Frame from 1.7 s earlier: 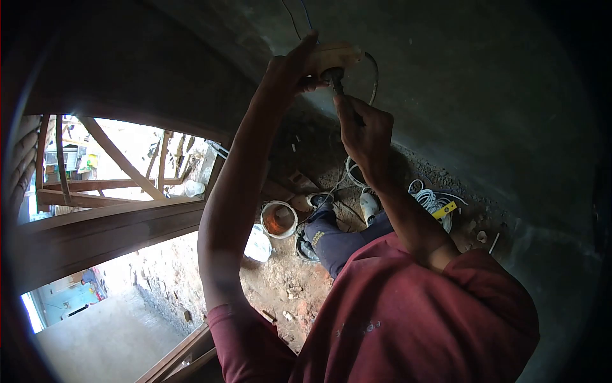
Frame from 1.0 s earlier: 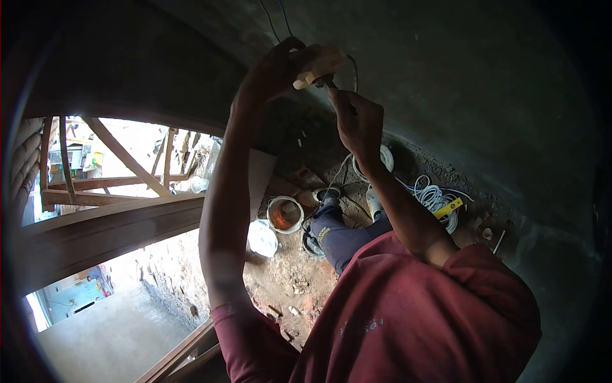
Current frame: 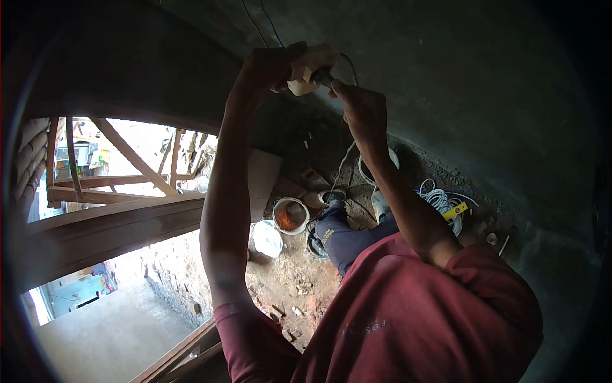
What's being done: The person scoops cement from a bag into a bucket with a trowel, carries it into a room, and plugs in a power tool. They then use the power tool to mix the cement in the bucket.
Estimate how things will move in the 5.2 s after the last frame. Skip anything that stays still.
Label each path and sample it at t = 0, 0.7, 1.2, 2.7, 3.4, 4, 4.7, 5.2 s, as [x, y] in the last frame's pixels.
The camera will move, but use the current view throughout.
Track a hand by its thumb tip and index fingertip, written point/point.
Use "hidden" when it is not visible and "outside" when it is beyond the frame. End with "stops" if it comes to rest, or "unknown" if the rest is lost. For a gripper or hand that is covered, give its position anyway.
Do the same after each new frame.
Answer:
grey electric drill with mixing rod: hidden hidden hidden [325, 245] [311, 244] [310, 255] [316, 255] [307, 261]
cream power socket block: [313, 69] [316, 65] [318, 69] [280, 63] stops
black power plug with cord: [323, 77] [328, 70] [329, 80] [281, 74] stops
left hand: [305, 55]/[300, 57] [308, 38]/[291, 68] [306, 69]/[313, 54] [333, 257]/[323, 255] [316, 246]/[311, 242] [356, 281]/[351, 285] [367, 271]/[363, 280] [347, 304]/[347, 318]
right hand: [335, 82]/[331, 94] [338, 77]/[337, 88] [331, 83]/[333, 90] [379, 126]/[381, 121] [310, 241]/[300, 241] [315, 254]/[311, 249] [319, 254]/[316, 250] [312, 257]/[307, 255]

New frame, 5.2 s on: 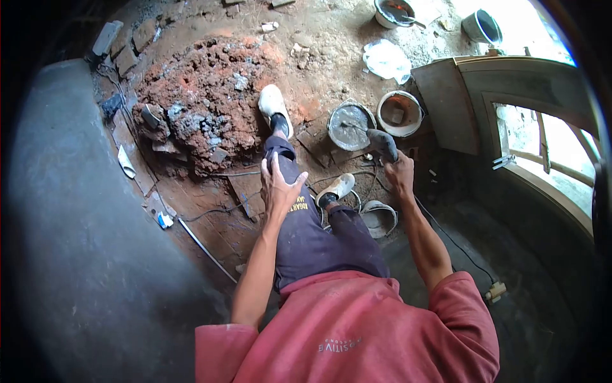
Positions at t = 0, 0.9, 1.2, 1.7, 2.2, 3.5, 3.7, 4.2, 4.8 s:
grey electric drill with mixing rod: [382, 144] [370, 146] [375, 146] [386, 163] [375, 135] [373, 135] [389, 139] [377, 132] [377, 125]
left hand: [303, 170]/[274, 152] [281, 143]/[263, 139] [280, 141]/[263, 139] [282, 140]/[265, 139] [280, 139]/[263, 139] [280, 137]/[263, 137] [280, 136]/[263, 136] stops
right hand: [385, 157]/[388, 149] [377, 157]/[380, 153] [382, 159]/[384, 153] [391, 175]/[398, 171] [373, 144]/[383, 148] [376, 143]/[385, 144] [389, 148]/[401, 149] [378, 142]/[390, 142] [376, 133]/[388, 131]

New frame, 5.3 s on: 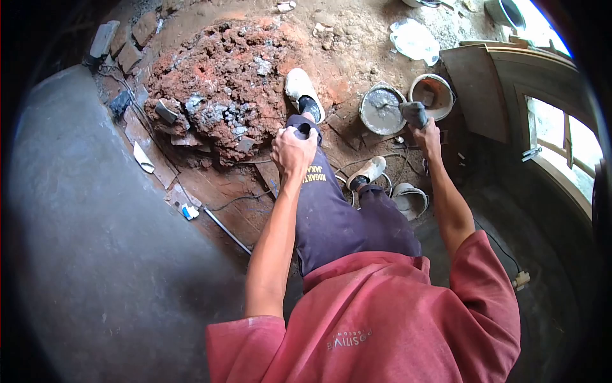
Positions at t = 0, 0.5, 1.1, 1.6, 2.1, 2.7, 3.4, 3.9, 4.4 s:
grey electric drill with mixing rod: [413, 114] [413, 127] [412, 145] [408, 147] [405, 140] [411, 129] [413, 130] [424, 122] [417, 119]
left hand: [314, 129]/[295, 132] [312, 130]/[296, 133] [315, 131]/[297, 133] [317, 130]/[299, 133] [358, 148]/[356, 137] [425, 179]/[422, 158] [440, 201]/[444, 190] [415, 186]/[414, 183] [404, 187]/[403, 184]
right hand: [411, 123]/[424, 122] [411, 137]/[424, 138] [411, 154]/[425, 151] [409, 156]/[421, 151] [405, 151]/[418, 148] [412, 139]/[425, 142] [414, 139]/[427, 143] [423, 130]/[436, 135] [418, 129]/[431, 132]

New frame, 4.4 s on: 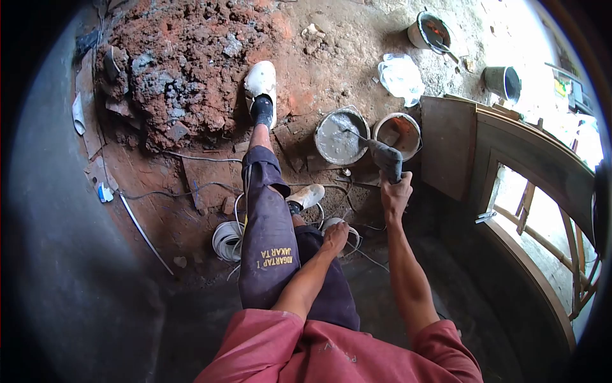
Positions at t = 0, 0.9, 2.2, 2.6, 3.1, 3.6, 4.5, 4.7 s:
grey electric drill with mixing rod: [385, 158] [371, 161] [365, 163] [367, 162] [370, 164] [374, 165] [376, 171] [374, 172]
left hand: [343, 227]/[342, 223] [315, 199]/[312, 193] [346, 188]/[332, 188] [354, 185]/[339, 188] [357, 186]/[342, 191] stops
right hand: [383, 169]/[397, 177] [368, 173]/[392, 162] [366, 172]/[377, 176] [367, 175]/[379, 176] [372, 175]/[384, 177] [375, 176]/[387, 178] [377, 183]/[387, 184] [377, 184]/[386, 185]

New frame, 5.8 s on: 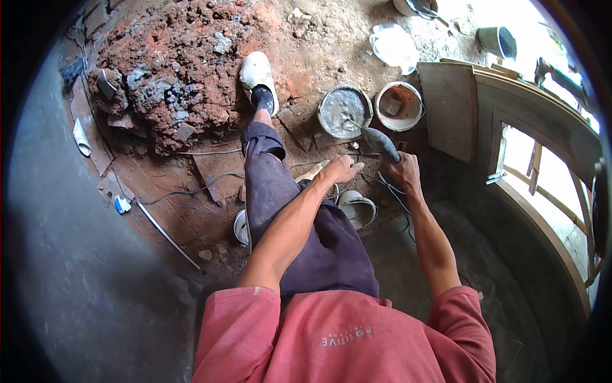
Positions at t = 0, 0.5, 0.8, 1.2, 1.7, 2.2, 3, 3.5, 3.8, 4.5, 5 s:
grey electric drill with mixing rod: [381, 145] [377, 146] [374, 145] [370, 141] [373, 130] [379, 126] [385, 131] [389, 141] [384, 132] stops
left hand: [365, 163]/[349, 168] [364, 163]/[349, 168] [365, 162]/[349, 168] [365, 157]/[347, 167] [365, 153]/[348, 163] stops
right hand: [381, 156]/[392, 159] [378, 157]/[388, 161] [376, 157]/[386, 160] [371, 154]/[382, 159] [372, 141]/[383, 145] [377, 137]/[388, 142] [385, 142]/[396, 149] [390, 155]/[401, 161] [382, 145]/[390, 147] [383, 147]/[391, 155] [386, 147]/[393, 155]

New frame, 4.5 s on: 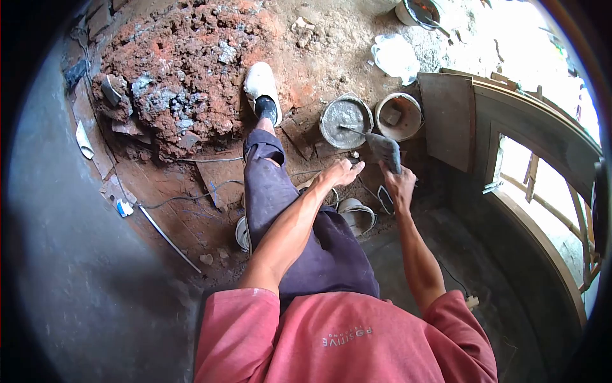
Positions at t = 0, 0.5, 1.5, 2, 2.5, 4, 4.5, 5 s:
grey electric drill with mixing rod: [384, 150] [387, 149] [380, 143] [376, 147] [371, 147] [385, 147] stops
left hand: [365, 160]/[346, 172] [365, 162]/[347, 170] [382, 150]/[366, 172] [389, 162]/[382, 163] [383, 151]/[382, 162] [405, 163]/[400, 165] [402, 162]/[388, 169] [403, 189]/[381, 190]

